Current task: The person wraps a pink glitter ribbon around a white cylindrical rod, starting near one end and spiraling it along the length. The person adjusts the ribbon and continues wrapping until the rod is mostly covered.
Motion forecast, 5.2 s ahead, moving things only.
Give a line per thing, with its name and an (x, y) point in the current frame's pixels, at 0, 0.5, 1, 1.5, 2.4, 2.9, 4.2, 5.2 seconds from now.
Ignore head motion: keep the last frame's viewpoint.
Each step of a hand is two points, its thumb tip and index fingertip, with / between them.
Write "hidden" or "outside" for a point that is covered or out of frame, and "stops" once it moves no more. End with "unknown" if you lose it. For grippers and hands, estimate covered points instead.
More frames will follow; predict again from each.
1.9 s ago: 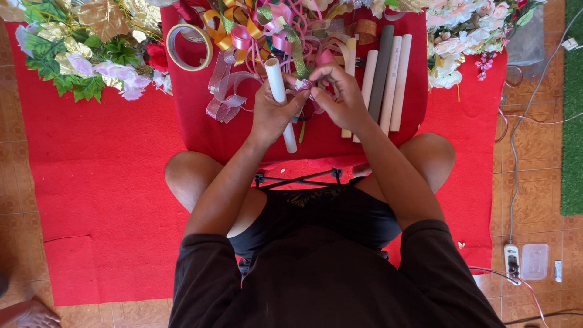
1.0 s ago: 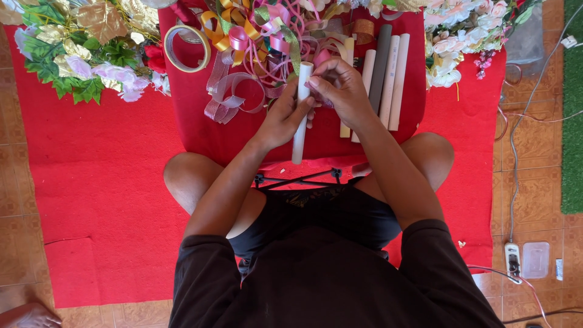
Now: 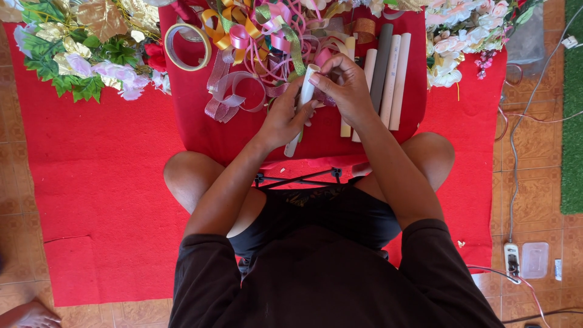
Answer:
white cylindrical rod: (302, 110) (301, 110) (298, 109) (297, 108) (298, 106) (303, 101) (301, 92) (293, 85)
pink glitter ribbon: (322, 94) (323, 94) (321, 95) (322, 94) (321, 93) (324, 91) (326, 92) (317, 74)
left hand: (315, 104)/(314, 76) (314, 104)/(313, 75) (314, 103)/(311, 75) (313, 101)/(313, 75) (314, 101)/(310, 77) (315, 102)/(314, 83) (311, 94)/(305, 80) (307, 88)/(300, 68)
right hand: (313, 77)/(322, 74) (312, 77)/(323, 68) (313, 76)/(320, 66) (315, 73)/(319, 55) (315, 74)/(327, 63) (320, 68)/(327, 55) (319, 72)/(323, 64) (316, 76)/(320, 63)

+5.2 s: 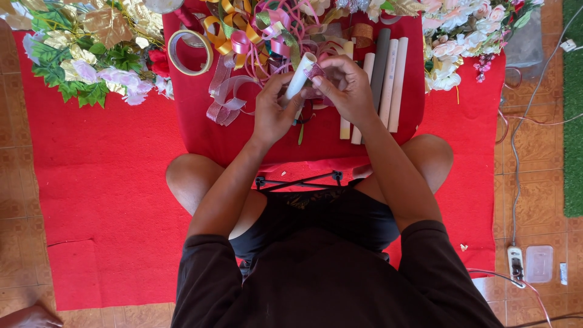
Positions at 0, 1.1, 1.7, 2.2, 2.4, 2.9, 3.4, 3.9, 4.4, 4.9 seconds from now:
white cylindrical rod: (293, 89) (294, 101) (297, 99) stops
left hand: (306, 92)/(300, 73) (306, 97)/(307, 80) (308, 98)/(307, 80) (308, 101)/(307, 82) (304, 97)/(309, 81) (303, 93)/(312, 80) (299, 91)/(310, 83) (305, 97)/(306, 79) (300, 91)/(312, 82) (302, 94)/(304, 83)
right hand: (316, 80)/(319, 68) (317, 77)/(320, 72) (317, 76)/(320, 72) (317, 76)/(319, 74) (316, 77)/(319, 74) (315, 78)/(318, 76) (314, 80)/(316, 78) (311, 82)/(316, 79) stops

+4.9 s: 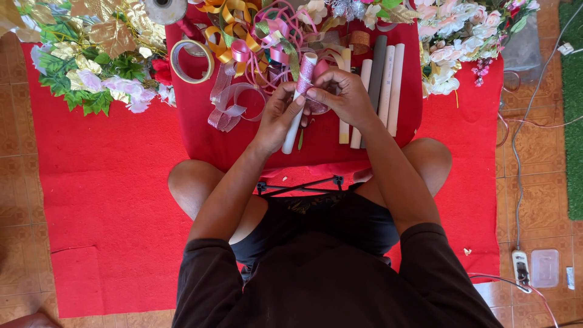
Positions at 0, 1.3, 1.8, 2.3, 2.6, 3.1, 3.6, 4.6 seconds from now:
white cylindrical rod: (299, 103) (298, 101) (296, 101) (296, 102) (295, 101) (296, 98) (295, 97) (297, 88)
left hand: (301, 99)/(303, 89) (300, 98)/(300, 81) (295, 93)/(298, 85) (295, 94)/(300, 85) (306, 101)/(298, 85) (299, 95)/(301, 86) (300, 95)/(297, 85) (312, 90)/(304, 74)

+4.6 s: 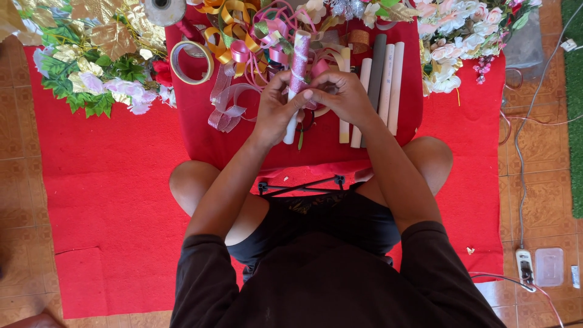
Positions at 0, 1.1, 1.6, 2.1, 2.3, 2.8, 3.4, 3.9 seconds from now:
left hand: (310, 90)/(303, 73) (289, 85)/(298, 78) (306, 95)/(303, 83) (304, 94)/(303, 84) (309, 98)/(305, 86) (306, 94)/(305, 84) (310, 96)/(306, 84) (301, 90)/(301, 82)

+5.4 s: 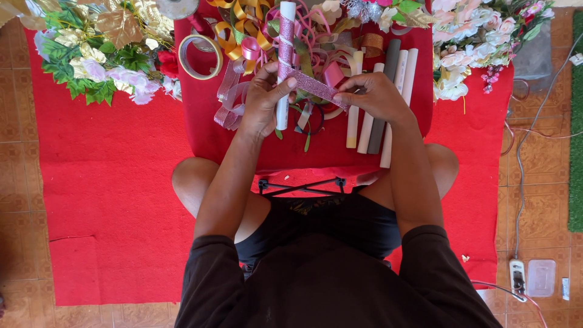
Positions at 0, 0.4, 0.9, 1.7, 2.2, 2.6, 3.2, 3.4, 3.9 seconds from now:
white cylindrical rod: (285, 66) (287, 65) (292, 68) (294, 68) stops
left hand: (294, 82)/(285, 69) (294, 78)/(290, 67) (300, 83)/(296, 68) (296, 81)/(295, 72) (295, 79)/(297, 73) (295, 80)/(296, 74) (302, 84)/(298, 74) (301, 81)/(299, 71) (306, 87)/(301, 73)
right hand: (336, 97)/(335, 94) (334, 97)/(337, 94) (333, 98)/(338, 94) (329, 100)/(334, 96) stops

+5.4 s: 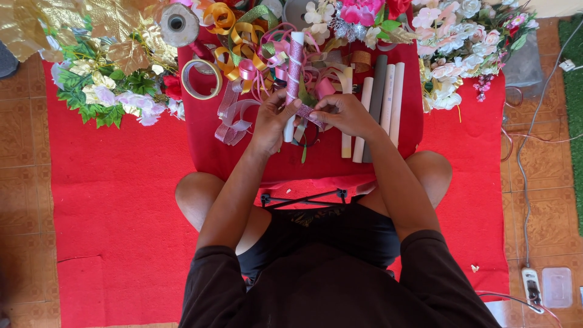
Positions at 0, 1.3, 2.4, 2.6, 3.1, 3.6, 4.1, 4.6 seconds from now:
left hand: (301, 102)/(298, 92) (298, 100)/(300, 92) (301, 103)/(303, 96) (300, 101)/(300, 95) (295, 98)/(298, 92) (295, 98)/(300, 92) (298, 98)/(307, 101) (300, 102)/(303, 95)

